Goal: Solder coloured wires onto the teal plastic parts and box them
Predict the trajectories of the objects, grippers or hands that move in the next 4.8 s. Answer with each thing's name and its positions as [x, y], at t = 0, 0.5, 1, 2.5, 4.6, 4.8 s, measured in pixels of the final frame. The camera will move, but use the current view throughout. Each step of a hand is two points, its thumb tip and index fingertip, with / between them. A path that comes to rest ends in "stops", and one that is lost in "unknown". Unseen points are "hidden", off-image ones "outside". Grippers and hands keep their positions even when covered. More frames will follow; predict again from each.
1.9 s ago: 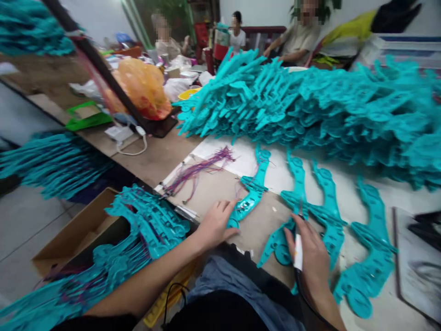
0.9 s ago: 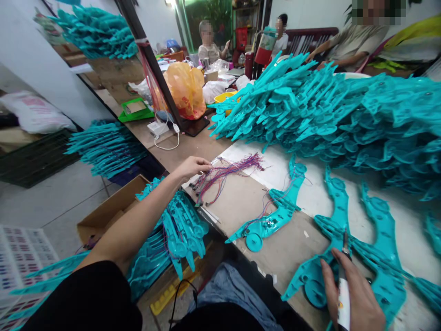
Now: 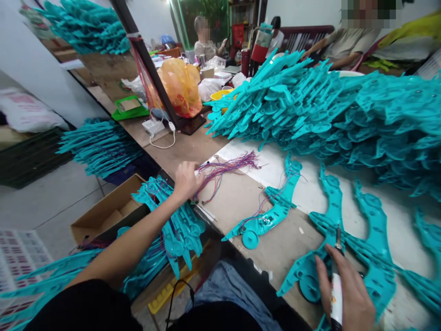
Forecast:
white soldering iron: [336, 295] [335, 285] [335, 285] [334, 300] [333, 302] [345, 318]
red and blue wire lead: hidden [205, 163] [208, 166] [248, 142] [252, 139] [256, 124]
left hand: [203, 174]/[199, 168] [192, 164]/[193, 163] [197, 161]/[194, 164] [243, 127]/[232, 127] [250, 117]/[251, 115] [248, 102]/[247, 107]
right hand: [317, 260]/[330, 243] [316, 258]/[331, 240] [315, 257]/[330, 240] [319, 261]/[328, 248] [319, 266]/[321, 251] [331, 270]/[334, 253]

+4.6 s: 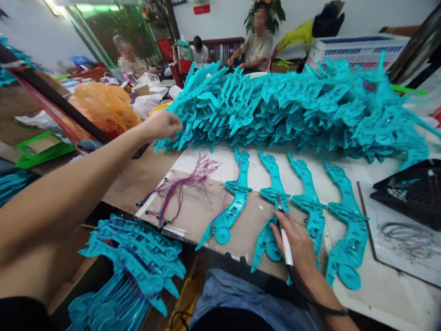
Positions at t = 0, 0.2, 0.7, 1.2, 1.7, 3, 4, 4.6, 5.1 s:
white soldering iron: [287, 246] [294, 253] [270, 202] [205, 162] [205, 155] [219, 144] [230, 152] [239, 155] [283, 145]
red and blue wire lead: [191, 141] [189, 127] [172, 129] [164, 133] [186, 155] [184, 135] [187, 139] [188, 124] [204, 99]
left hand: [182, 121]/[181, 120] [173, 109]/[173, 114] [156, 118]/[155, 122] [134, 123]/[134, 129] [184, 163]/[184, 157] [177, 138]/[173, 141] [168, 127]/[168, 129] [154, 115]/[158, 116] [181, 86]/[182, 84]
right hand: [274, 225]/[272, 213] [279, 223]/[278, 210] [245, 177]/[246, 168] [196, 155]/[193, 147] [193, 153]/[191, 144] [203, 143]/[207, 128] [214, 140]/[213, 131] [219, 144]/[223, 136] [221, 133]/[235, 114]

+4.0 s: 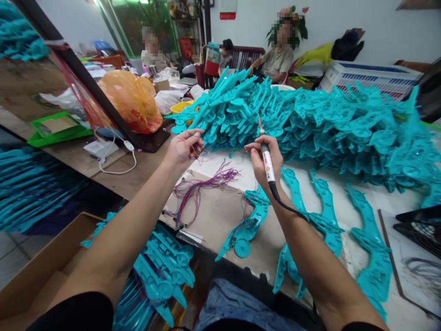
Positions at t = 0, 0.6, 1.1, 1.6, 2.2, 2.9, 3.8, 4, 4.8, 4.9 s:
white soldering iron: [268, 165] [277, 170] [360, 177] [291, 159] [267, 171] [369, 217] [340, 221] [322, 226] outside outside
red and blue wire lead: [222, 145] [228, 131] [280, 116] [237, 131] [224, 166] [271, 171] [313, 217] [302, 218] [296, 220] [297, 220]
bundle of coloured wires: [200, 185] [200, 185] [200, 185] [200, 185] [199, 185] [184, 186] stops
left hand: [204, 130]/[202, 132] [193, 116]/[197, 118] [262, 100]/[252, 95] [212, 144]/[206, 149] [208, 184]/[207, 185] [244, 183]/[243, 178] [313, 245]/[304, 245] [309, 237]/[299, 238] [298, 243]/[296, 244] [299, 245]/[297, 245]
right hand: [251, 150]/[253, 142] [258, 155]/[263, 148] [295, 155]/[307, 135] [265, 153]/[270, 138] [245, 161]/[247, 151] [309, 180]/[323, 165] [325, 209]/[316, 202] [310, 214]/[303, 205] [353, 283]/[349, 273] [346, 283]/[341, 275]

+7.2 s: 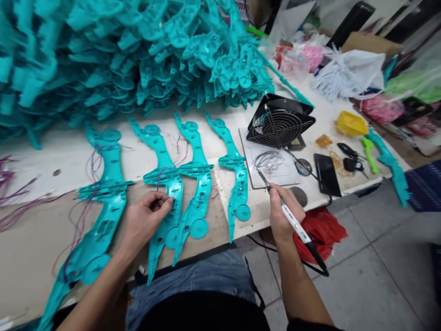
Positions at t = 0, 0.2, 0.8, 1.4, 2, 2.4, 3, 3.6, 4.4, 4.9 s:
white soldering iron: [295, 223] [298, 216] [299, 210] [228, 234] [228, 233] [213, 207] [197, 198] [217, 239] [221, 247] [223, 247]
red and blue wire lead: [164, 171] [164, 172] [162, 171] [160, 167] [160, 168] [160, 167] [146, 170] [152, 172] stops
left hand: [171, 199]/[169, 200] [173, 200]/[170, 200] [173, 198]/[172, 200] [171, 193]/[170, 197] [170, 194]/[170, 197] [170, 193]/[170, 195] [161, 199]/[157, 184] [163, 205]/[164, 209] stops
right hand: [272, 191]/[268, 184] [282, 188]/[277, 182] [282, 182]/[279, 178] [195, 212]/[187, 207] [195, 210]/[187, 203] [182, 189]/[177, 176] [165, 188]/[158, 171] [180, 216]/[171, 209] [187, 225]/[177, 227] [189, 225]/[177, 226]

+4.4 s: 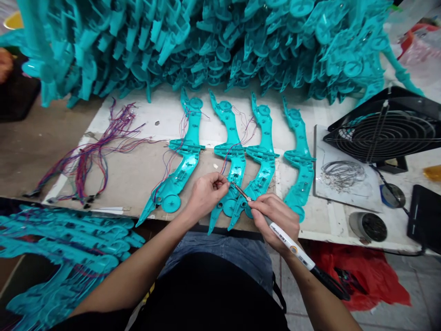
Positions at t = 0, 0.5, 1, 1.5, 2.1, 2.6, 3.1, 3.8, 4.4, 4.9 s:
white soldering iron: [292, 246] [294, 248] [296, 248] [311, 228] [309, 222] [293, 201] [282, 185] [268, 181] [258, 182] [260, 180]
teal plastic bow part: [233, 152] [233, 152] [233, 152] [233, 152] [233, 152] [237, 154] [208, 149] [187, 134] stops
teal plastic bow part: [265, 154] [265, 154] [265, 154] [265, 154] [265, 154] [265, 154] [271, 155] [257, 150] [246, 149] [245, 151]
red and blue wire lead: [230, 151] [231, 151] [231, 150] [233, 150] [234, 151] [239, 151] [208, 146] [188, 131] stops
left hand: [228, 184]/[227, 186] [228, 184]/[228, 186] [228, 184]/[227, 186] [228, 186]/[228, 186] [227, 166]/[224, 171] [243, 180]/[232, 157] [207, 184]/[206, 158] [159, 155]/[151, 136] [55, 156]/[43, 158] [40, 156]/[55, 148]
right hand: [254, 209]/[247, 207] [255, 210]/[248, 206] [258, 210]/[251, 204] [282, 194]/[280, 181] [284, 191]/[282, 180] [276, 176]/[275, 167] [266, 171]/[271, 156] [249, 172]/[255, 152] [240, 175]/[245, 152] [242, 174]/[247, 151]

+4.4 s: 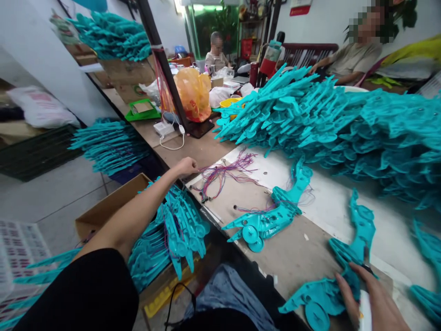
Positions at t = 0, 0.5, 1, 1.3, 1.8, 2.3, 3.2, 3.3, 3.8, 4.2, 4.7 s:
white soldering iron: [365, 311] [365, 309] [365, 313] [365, 312] [363, 314] [362, 316] [359, 313] [358, 315] [363, 323] outside hidden
red and blue wire lead: hidden hidden hidden [212, 170] [216, 166] [219, 160] [242, 132] [245, 137] [240, 89] [285, 91] outside
left hand: [200, 172]/[196, 171] [204, 174]/[207, 170] [201, 178]/[206, 172] [199, 175]/[202, 169] [210, 158]/[204, 158] [212, 147]/[206, 149] [248, 81]/[252, 86] [247, 79]/[250, 84] [245, 49]/[243, 56] [296, 63]/[299, 71] outside
right hand: [338, 281]/[347, 258] [337, 281]/[348, 258] [341, 280]/[347, 262] [338, 280]/[346, 263] [337, 282]/[345, 263] [340, 281]/[345, 263] [340, 279]/[346, 264] [340, 279]/[346, 265] [343, 281]/[351, 266] [346, 286]/[353, 269] outside

